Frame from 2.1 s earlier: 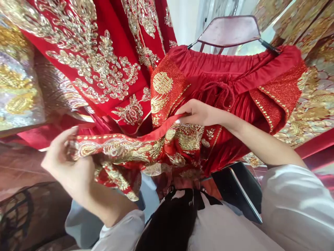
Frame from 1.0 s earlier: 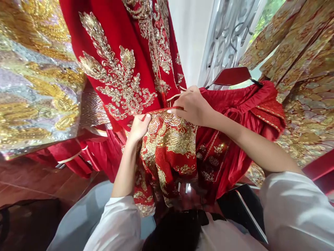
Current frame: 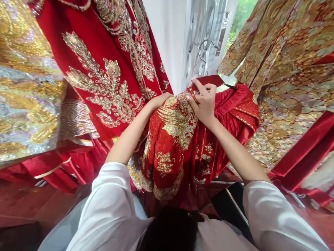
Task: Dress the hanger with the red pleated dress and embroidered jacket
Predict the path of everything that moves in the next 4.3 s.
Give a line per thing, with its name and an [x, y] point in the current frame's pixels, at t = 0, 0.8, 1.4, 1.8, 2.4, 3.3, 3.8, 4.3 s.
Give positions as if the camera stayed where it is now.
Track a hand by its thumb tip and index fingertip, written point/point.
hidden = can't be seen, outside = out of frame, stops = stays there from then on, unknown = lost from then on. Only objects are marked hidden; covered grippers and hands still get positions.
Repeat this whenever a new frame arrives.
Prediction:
red jacket with gold phoenix embroidery: [171, 139] [179, 145] [182, 143] [176, 148] [180, 146] [176, 139] stops
red pleated dress: [222, 132] [222, 132] [222, 132] [222, 132] [220, 142] [218, 143] stops
left hand: [179, 99]/[176, 102] [183, 119]/[175, 109] [175, 127]/[164, 118] [198, 95]/[190, 100] [190, 94]/[185, 96] [182, 89]/[183, 86] [181, 90]/[184, 85] [188, 87]/[186, 86]
right hand: [187, 99]/[187, 101] [196, 107]/[191, 110] [196, 109]/[190, 114] [190, 112]/[184, 112] [228, 91]/[227, 88] [208, 97]/[203, 98] [193, 99]/[188, 97] [195, 101]/[195, 106]

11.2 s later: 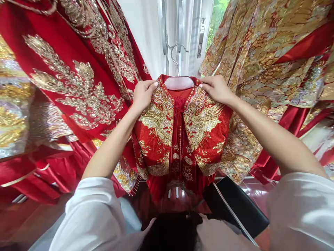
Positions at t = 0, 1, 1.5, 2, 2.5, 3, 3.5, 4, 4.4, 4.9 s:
red jacket with gold phoenix embroidery: [180, 129] [180, 122] [177, 122] [181, 120] [181, 122] [178, 125] [180, 126] stops
left hand: [157, 83]/[158, 92] [156, 123]/[139, 112] [158, 159]/[158, 156] [169, 165]/[169, 158] [161, 181]/[161, 181] [165, 175]/[165, 176] [172, 180]/[171, 182] [178, 182]/[176, 184] [173, 184]/[170, 185] [173, 183]/[170, 179]
right hand: [197, 87]/[195, 88] [221, 126]/[232, 114] [198, 160]/[195, 156] [185, 160]/[186, 160] [188, 183]/[190, 176] [190, 179]/[192, 177] [191, 182]/[192, 178] [183, 186]/[186, 179] [177, 187]/[181, 182] [175, 184]/[179, 179]

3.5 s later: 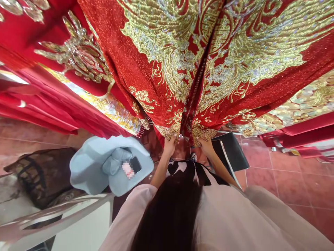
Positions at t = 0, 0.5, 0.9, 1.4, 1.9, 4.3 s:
red jacket with gold phoenix embroidery: [201, 63] [200, 65] [200, 70] [202, 65] [203, 62] [202, 53]
left hand: [178, 135]/[176, 135] [184, 138]/[181, 139] [178, 139]/[175, 138] [178, 138]/[175, 133] [180, 134]/[179, 129] [182, 126]/[182, 129]
right hand: [196, 138]/[198, 134] [189, 142]/[192, 135] [182, 142]/[187, 137] [180, 139]/[185, 134] [183, 134]/[187, 130] [210, 37]/[206, 50]

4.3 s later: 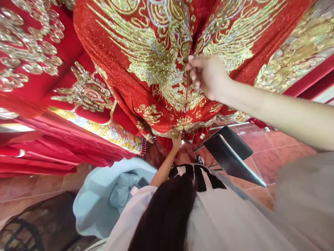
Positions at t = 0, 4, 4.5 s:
red pleated dress: hidden [186, 95] [179, 78]
left hand: [182, 130]/[183, 133] [125, 78]/[120, 70] [129, 77]/[93, 59]

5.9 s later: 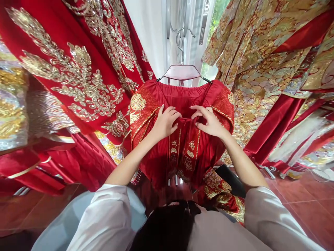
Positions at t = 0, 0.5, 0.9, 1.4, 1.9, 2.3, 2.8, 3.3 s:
red pleated dress: [180, 132] [181, 131] [183, 129] [181, 129] [181, 131] [180, 132] [182, 134] [178, 145]
left hand: [179, 123]/[182, 119] [178, 131]/[177, 125] [179, 126]/[181, 126] [181, 127]/[180, 130] [167, 129]/[171, 132] [160, 99]/[153, 94] [135, 79]/[127, 89] [134, 118]/[132, 115]
right hand: [196, 122]/[190, 108] [188, 125]/[184, 131] [188, 135]/[188, 140] [184, 128]/[181, 129] [186, 154]/[185, 157] [209, 102]/[215, 100] [233, 82]/[241, 92] [231, 100]/[230, 98]

